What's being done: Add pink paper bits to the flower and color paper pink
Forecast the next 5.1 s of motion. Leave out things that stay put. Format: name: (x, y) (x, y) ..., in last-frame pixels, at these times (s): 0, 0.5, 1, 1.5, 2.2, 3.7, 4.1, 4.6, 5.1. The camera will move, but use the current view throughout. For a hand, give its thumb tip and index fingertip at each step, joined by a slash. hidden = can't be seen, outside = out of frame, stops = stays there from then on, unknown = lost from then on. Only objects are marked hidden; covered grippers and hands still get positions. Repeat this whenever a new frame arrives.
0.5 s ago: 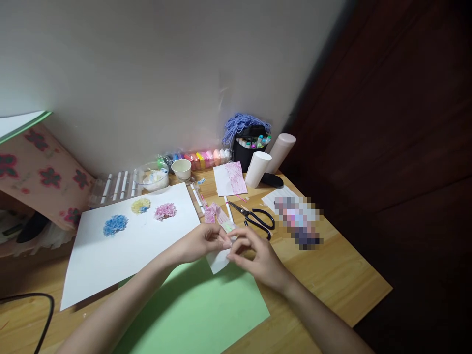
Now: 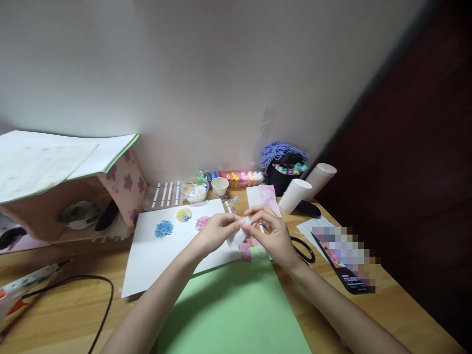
white tissue paper strip: (240, 230) (191, 193) (190, 190) hidden hidden hidden hidden hidden hidden
pink colored paper strip: (246, 251) (246, 251) (246, 251) (246, 251) (252, 227) (262, 274) (275, 254) (274, 247) (254, 226)
black scissors: (297, 247) hidden hidden hidden (287, 239) (310, 245) (308, 242) (312, 240) (275, 276)
left hand: (247, 222)/(247, 229) (173, 188)/(181, 186) (154, 182)/(159, 175) (183, 190)/(189, 187) (249, 224)/(248, 230) (268, 265)/(253, 264) (276, 248)/(272, 253) (276, 243)/(270, 252) (252, 221)/(246, 233)
right hand: (245, 226)/(250, 229) (187, 188)/(183, 190) (186, 180)/(194, 187) (200, 179)/(198, 167) (292, 254)/(294, 249) (281, 255)/(297, 261) (282, 246)/(293, 251) (283, 242)/(294, 248) (290, 279)/(261, 295)

